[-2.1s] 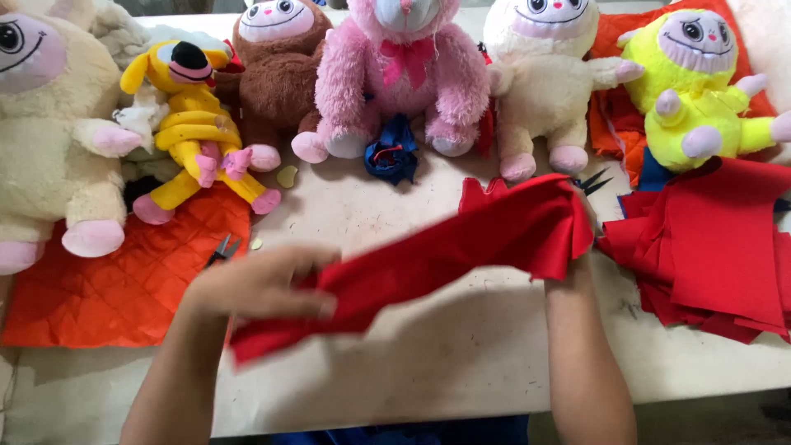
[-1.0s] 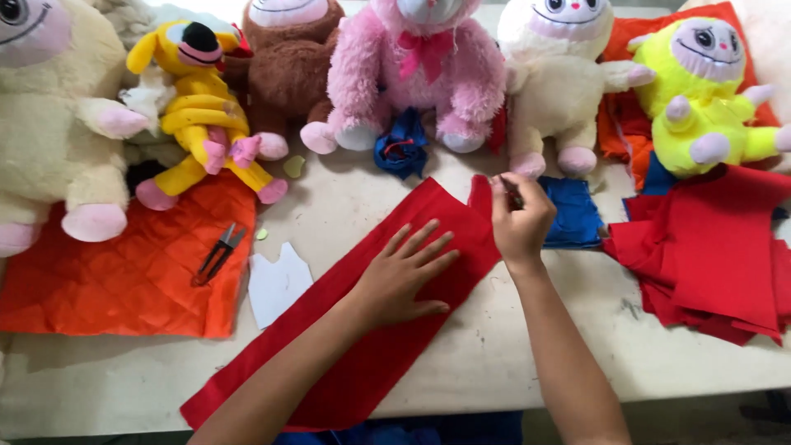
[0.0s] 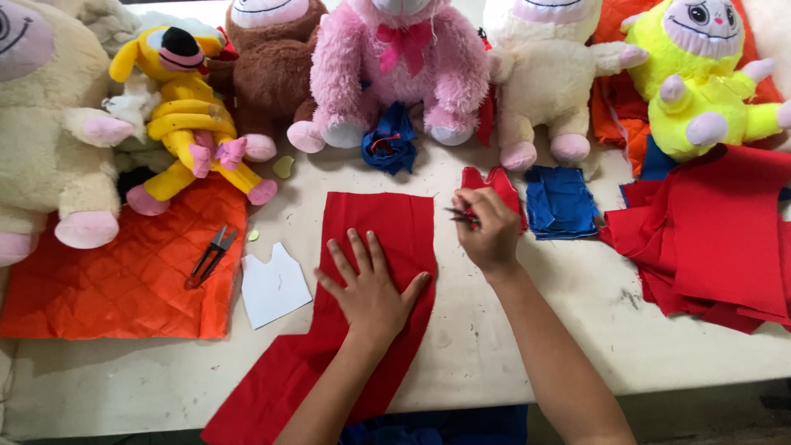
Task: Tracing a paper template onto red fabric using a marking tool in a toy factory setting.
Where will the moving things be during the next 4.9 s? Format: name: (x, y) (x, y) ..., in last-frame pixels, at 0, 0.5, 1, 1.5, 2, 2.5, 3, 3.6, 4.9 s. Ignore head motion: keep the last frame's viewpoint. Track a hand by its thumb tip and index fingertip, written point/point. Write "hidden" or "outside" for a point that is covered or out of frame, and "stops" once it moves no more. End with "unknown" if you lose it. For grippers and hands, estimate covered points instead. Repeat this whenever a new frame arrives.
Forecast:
long red fabric strip: (352, 315) (362, 298) stops
white paper template: (274, 287) (274, 287) (293, 280) (336, 219) (384, 223) (395, 211) (401, 203) stops
red and green thread snips: (470, 219) (435, 232) (469, 254) (471, 263) (471, 263) (471, 263) (471, 263) hidden hidden
left hand: (426, 275)/(370, 236) (358, 247)/(325, 225) (312, 267)/(265, 244) (333, 192)/(322, 175) (395, 195)/(388, 178) (392, 225)/(388, 194) (405, 230)/(402, 202) stops
right hand: (453, 196)/(453, 193) (419, 229)/(419, 218) (458, 262)/(480, 256) (388, 263)/(392, 238) (395, 250)/(395, 220) (403, 240)/(401, 212) (410, 227)/(406, 207) (411, 217)/(407, 201) (439, 202)/(428, 187)

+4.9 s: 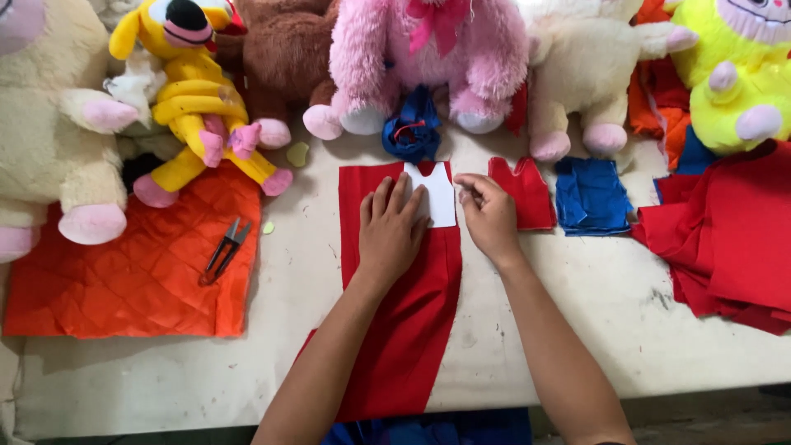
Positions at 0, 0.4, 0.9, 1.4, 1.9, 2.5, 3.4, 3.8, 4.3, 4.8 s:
left hand: (425, 219)/(422, 190) (426, 219)/(423, 190) (426, 218)/(422, 190) (423, 231)/(419, 202) (425, 228)/(418, 196) (423, 228)/(418, 196) (422, 228)/(417, 197) (425, 231)/(423, 206) (420, 231)/(432, 214) (421, 232)/(433, 215)
right hand: (466, 195)/(455, 179) (475, 185)/(467, 176) (444, 204)/(445, 191) (442, 203)/(441, 195) (441, 204)/(437, 191) (439, 204)/(438, 189) (458, 201)/(445, 188) (447, 207)/(443, 192) (447, 209)/(443, 192) (455, 204)/(451, 189)

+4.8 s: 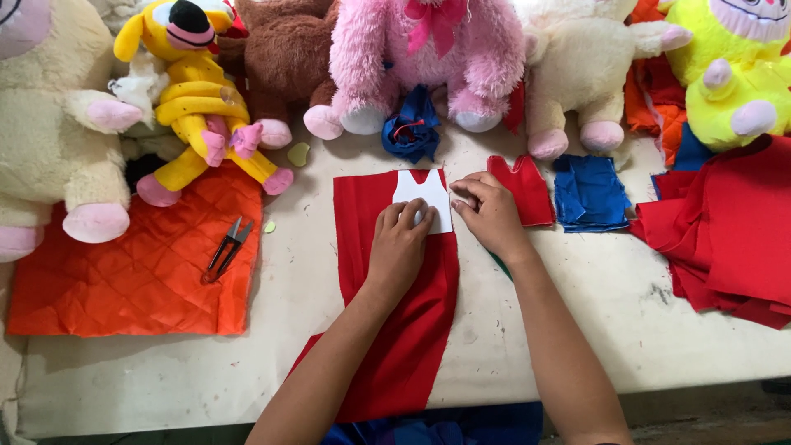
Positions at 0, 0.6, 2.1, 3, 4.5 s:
small pale yellow chalk piece: (268, 226) (268, 226) (448, 196) (444, 205) (415, 235)
right hand: (455, 202)/(451, 186) (308, 230)/(305, 230) (450, 194)/(450, 194) (444, 203)/(439, 202) (415, 240)/(411, 239)

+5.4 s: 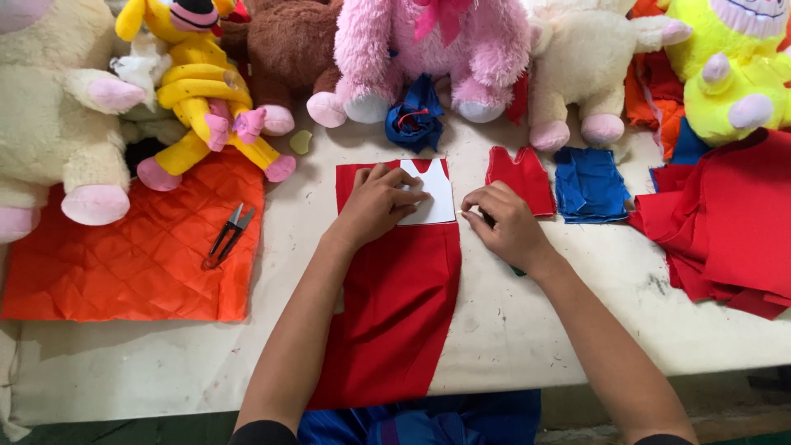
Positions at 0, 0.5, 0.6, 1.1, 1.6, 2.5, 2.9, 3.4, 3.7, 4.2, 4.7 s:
small pale yellow chalk piece: (461, 211) (447, 211) (449, 211) (459, 159) (440, 157) (441, 163) (446, 171) (438, 153) (417, 157) stops
left hand: (414, 208)/(426, 199) (429, 209)/(427, 204) (431, 206)/(427, 199) (436, 205)/(445, 182) (435, 210)/(445, 180) (434, 208)/(444, 184) (436, 210)/(444, 187) (433, 215)/(443, 193) (434, 217)/(442, 195) (434, 216)/(440, 200) (434, 215)/(443, 193)
right hand: (462, 215)/(461, 208) (456, 215)/(449, 211) (455, 213)/(449, 209) (462, 162)/(459, 156) (445, 155)/(439, 152) (446, 164)/(440, 160) (452, 172)/(445, 169) (442, 153)/(437, 147) (420, 156)/(415, 152) (416, 157)/(409, 154) (421, 156)/(415, 152)

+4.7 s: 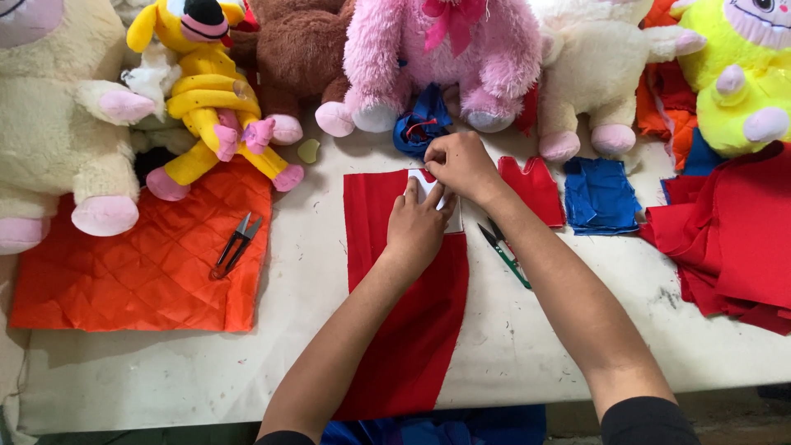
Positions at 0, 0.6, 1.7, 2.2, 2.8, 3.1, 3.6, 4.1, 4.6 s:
right hand: (429, 166)/(423, 162) (428, 175)/(421, 174) (436, 156)/(432, 156) (423, 165)/(417, 164) (404, 179)/(398, 179) (402, 185)/(396, 185) (403, 191)/(400, 191) (409, 170)/(411, 172) (413, 159)/(412, 160)

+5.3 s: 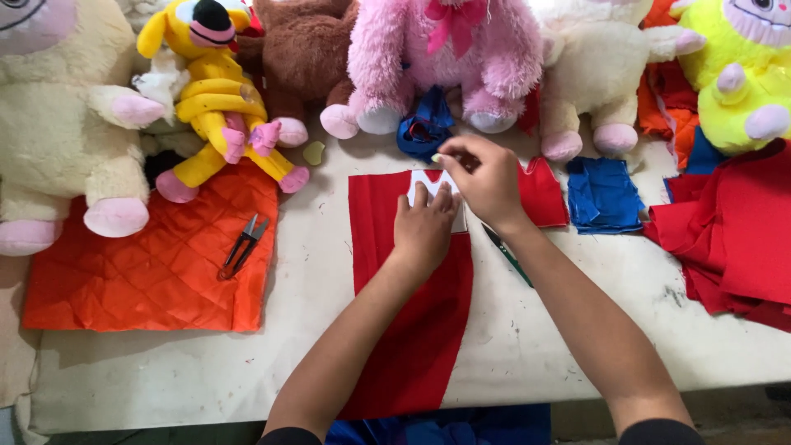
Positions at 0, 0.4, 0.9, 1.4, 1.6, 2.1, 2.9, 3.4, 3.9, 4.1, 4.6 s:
small pale yellow chalk piece: (436, 158) (472, 177) (431, 212) (444, 194) (464, 186) (465, 188) (414, 227) (465, 160) (431, 124) (400, 160) hidden
left hand: (435, 229)/(455, 200) (423, 196)/(445, 186) (410, 206)/(443, 190) (411, 206)/(440, 195) (415, 207)/(440, 197) (434, 218)/(443, 197) (412, 216)/(440, 196) (433, 213)/(448, 193) (443, 200)/(448, 203) (438, 210)/(442, 203) (428, 199)/(439, 213)
right hand: (440, 158)/(438, 151) (477, 174)/(476, 172) (432, 213)/(430, 212) (447, 196)/(443, 199) (468, 187)/(469, 186) (468, 189)/(469, 188) (416, 227)/(413, 226) (471, 158)/(471, 160) (436, 120)/(432, 124) (402, 156)/(398, 156) (399, 212)/(392, 214)

